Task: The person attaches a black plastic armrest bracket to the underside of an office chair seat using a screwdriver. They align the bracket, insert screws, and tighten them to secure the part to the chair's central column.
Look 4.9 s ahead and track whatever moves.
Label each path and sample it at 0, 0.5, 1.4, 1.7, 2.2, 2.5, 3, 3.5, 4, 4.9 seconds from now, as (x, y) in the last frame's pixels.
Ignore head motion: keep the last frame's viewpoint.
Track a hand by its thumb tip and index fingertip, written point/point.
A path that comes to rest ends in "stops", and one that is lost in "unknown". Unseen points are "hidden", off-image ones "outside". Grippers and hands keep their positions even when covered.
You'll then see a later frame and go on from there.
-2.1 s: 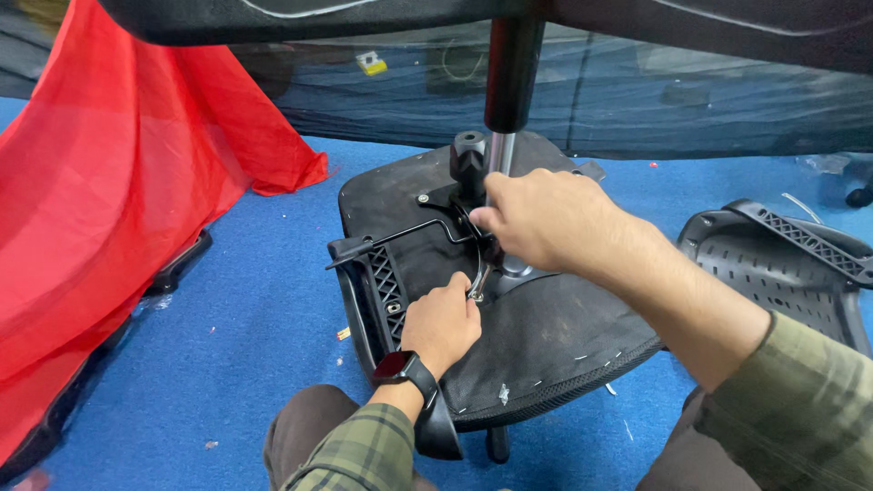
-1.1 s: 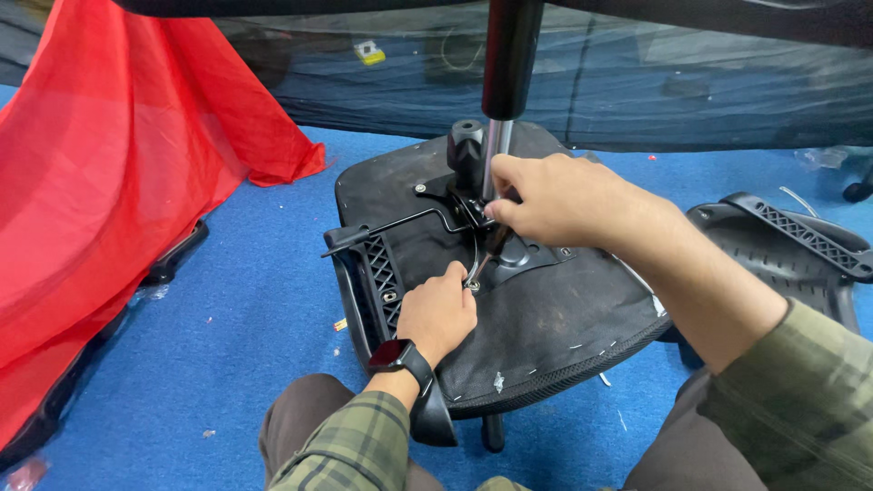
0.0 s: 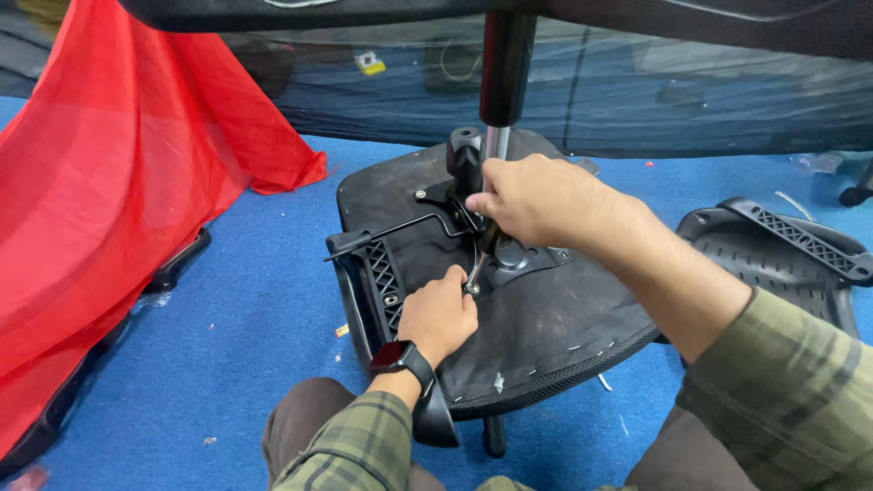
black-handled screwdriver: (488, 240) (479, 239) (535, 227) (539, 223) (542, 225) (544, 222) (578, 221) (556, 321) (544, 331) (546, 329)
left hand: (467, 297)/(461, 283) (466, 296)/(458, 282) (481, 288)/(466, 285) (488, 294)/(463, 284) (481, 281)/(459, 287) (480, 288)/(474, 285) (480, 294)/(471, 273) (475, 293)/(472, 288) (476, 287)/(472, 284) (488, 279)/(474, 288)
right hand: (482, 206)/(509, 200) (467, 249)/(448, 207) (539, 191)/(560, 183) (548, 191)/(568, 190) (549, 192)/(570, 190) (550, 191)/(570, 187) (558, 154)/(581, 163) (497, 296)/(504, 294) (489, 294)/(498, 304) (492, 288)/(487, 286)

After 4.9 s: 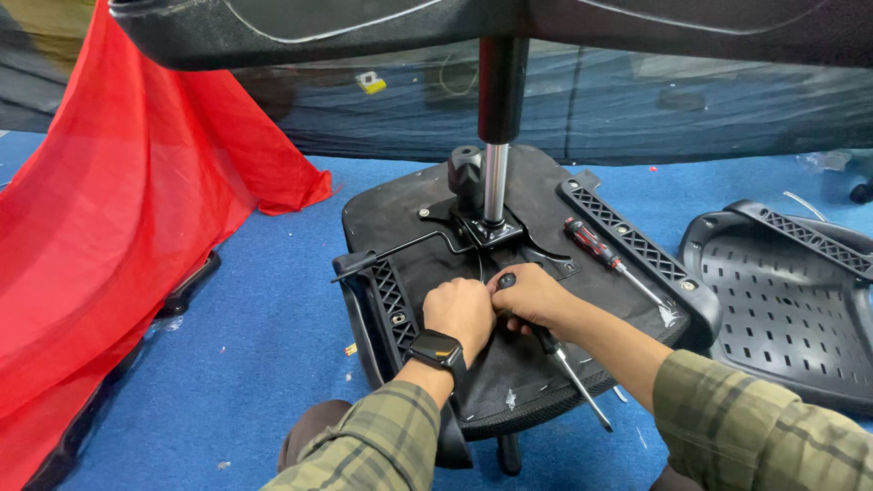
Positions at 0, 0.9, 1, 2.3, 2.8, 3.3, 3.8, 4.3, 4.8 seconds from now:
black-handled screwdriver: (548, 342) (535, 342) (535, 342) (533, 318) (490, 284) (480, 296) hidden hidden hidden
left hand: (488, 294)/(474, 303) (474, 276)/(471, 306) (475, 276)/(473, 307) (458, 257)/(462, 264) (412, 270)/(396, 267) (418, 292)/(413, 291) (455, 299)/(453, 304) (502, 314)/(496, 313) (463, 256)/(460, 260)
right hand: (493, 303)/(488, 300) (474, 299)/(481, 300) (474, 296)/(481, 302) (463, 285)/(463, 271) (486, 307)/(485, 273) (469, 317)/(478, 288) (504, 307)/(496, 284) (521, 297)/(522, 284) (538, 294)/(536, 286)

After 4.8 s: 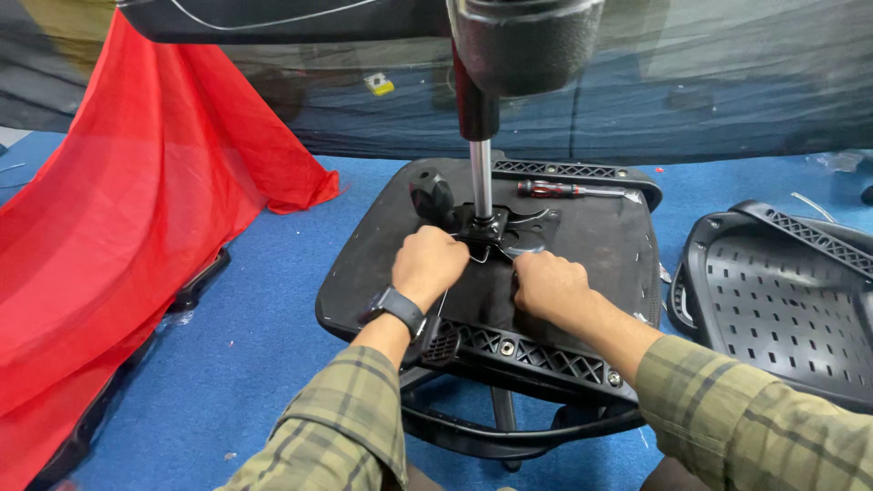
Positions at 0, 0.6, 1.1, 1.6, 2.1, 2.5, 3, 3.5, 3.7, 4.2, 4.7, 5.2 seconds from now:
black office chair: (483, 226) (481, 229) (478, 229) (478, 231) (480, 229) (485, 228) (498, 223) (506, 223) (505, 225) (500, 226) stops
black-handled screwdriver: hidden hidden (516, 279) (517, 275) (499, 244) (484, 270) (492, 277) (515, 276) (521, 278) (517, 280) (523, 276) (530, 235)
left hand: (452, 251)/(450, 255) (403, 262)/(394, 268) (406, 268)/(397, 265) (415, 270)/(406, 267) (430, 288)/(421, 276) (443, 291)/(435, 284) (474, 281)/(468, 284) (504, 282)/(503, 286) (493, 295)/(489, 296) (466, 281)/(446, 275) (479, 285)/(461, 274) (488, 289)/(463, 275)
right hand: (528, 290)/(528, 282) (532, 291)/(527, 283) (530, 295)/(517, 278) (522, 293)/(531, 296) (491, 254)/(503, 241) (479, 298)/(503, 283) (494, 306)/(515, 301) (516, 290)/(523, 272) (518, 296)/(524, 277) (521, 298)/(520, 277) (532, 298)/(525, 273) (524, 248)/(524, 208)

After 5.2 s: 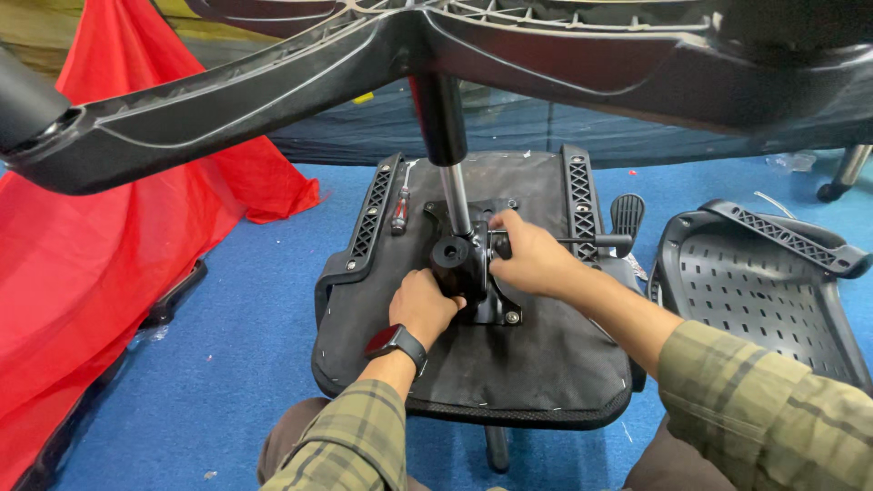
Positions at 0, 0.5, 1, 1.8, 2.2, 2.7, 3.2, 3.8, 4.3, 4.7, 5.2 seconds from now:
black-handled screwdriver: (501, 248) (523, 242) (528, 248) (523, 257) (521, 262) (521, 268) stops
silver screw with washer: (511, 316) (511, 316) (511, 316) (515, 307) (515, 307) (514, 305) (510, 302) (516, 302) (513, 306) (506, 303) (502, 297)
left hand: (463, 302)/(437, 288) (463, 301)/(437, 290) (471, 311)/(453, 313) (519, 318)/(512, 304) (521, 321)/(513, 305) (521, 321)/(514, 306) stops
right hand: (495, 262)/(494, 222) (503, 223)/(517, 190) (516, 232)/(523, 203) (499, 240)/(523, 224) (512, 250)/(517, 231) (519, 267)/(507, 250) (504, 257)/(501, 249) (505, 249)/(522, 225) (518, 279)/(500, 268) (496, 239)/(530, 215) (494, 249)/(524, 216)

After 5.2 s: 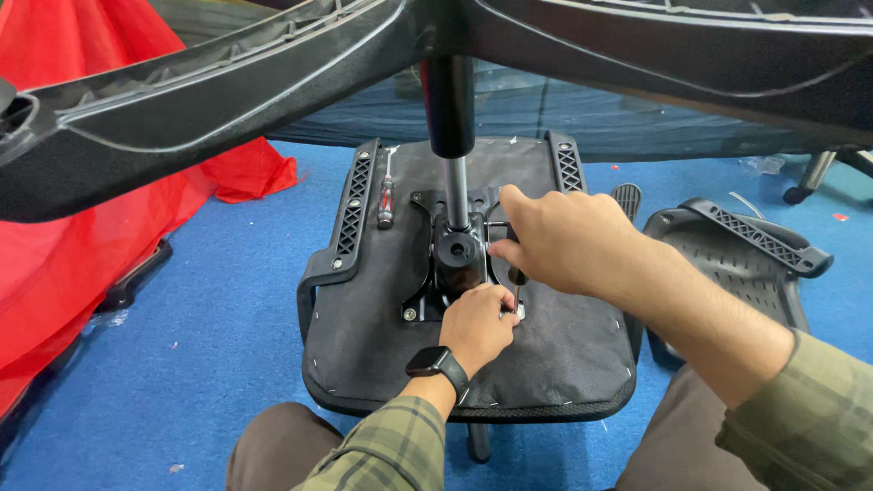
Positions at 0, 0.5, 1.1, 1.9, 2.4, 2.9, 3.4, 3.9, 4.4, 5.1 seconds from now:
black-handled screwdriver: (517, 271) (514, 268) (528, 263) (532, 263) (539, 259) (535, 263) (524, 262) (527, 265) (526, 260) (535, 264)
right hand: (496, 251)/(528, 215) (498, 252)/(509, 215) (500, 235)/(545, 212) (529, 263)/(519, 235) (528, 239)/(554, 219) (519, 234)/(555, 214) (502, 259)/(523, 222) (504, 253)/(547, 227) (502, 280)/(509, 235) (530, 247)/(563, 228)

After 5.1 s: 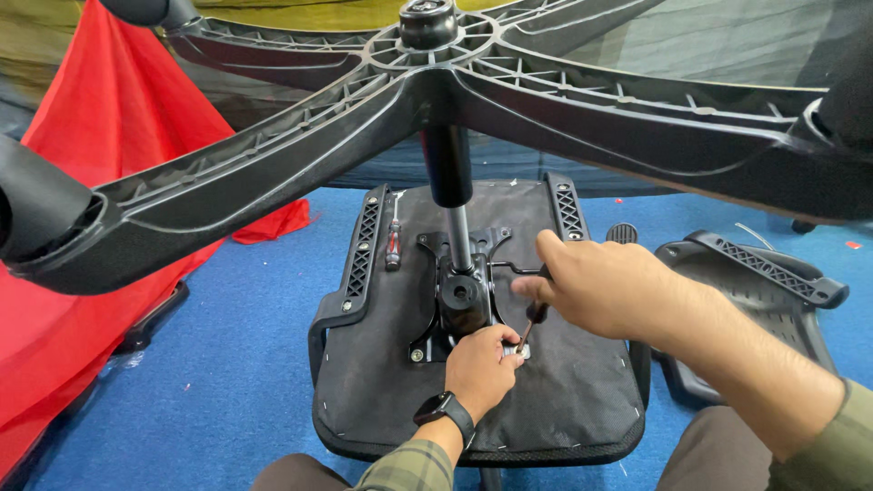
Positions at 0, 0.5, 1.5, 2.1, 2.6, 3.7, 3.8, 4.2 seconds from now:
left hand: (523, 358)/(514, 345) (525, 355)/(513, 326) (507, 337)/(516, 324) (510, 341)/(515, 319) (513, 351)/(516, 336) stops
right hand: (531, 291)/(564, 271) (528, 297)/(523, 263) (530, 318)/(521, 286) (539, 327)/(523, 294) (526, 307)/(531, 279) (528, 290)/(571, 267) (535, 290)/(565, 277) (538, 294)/(564, 281)

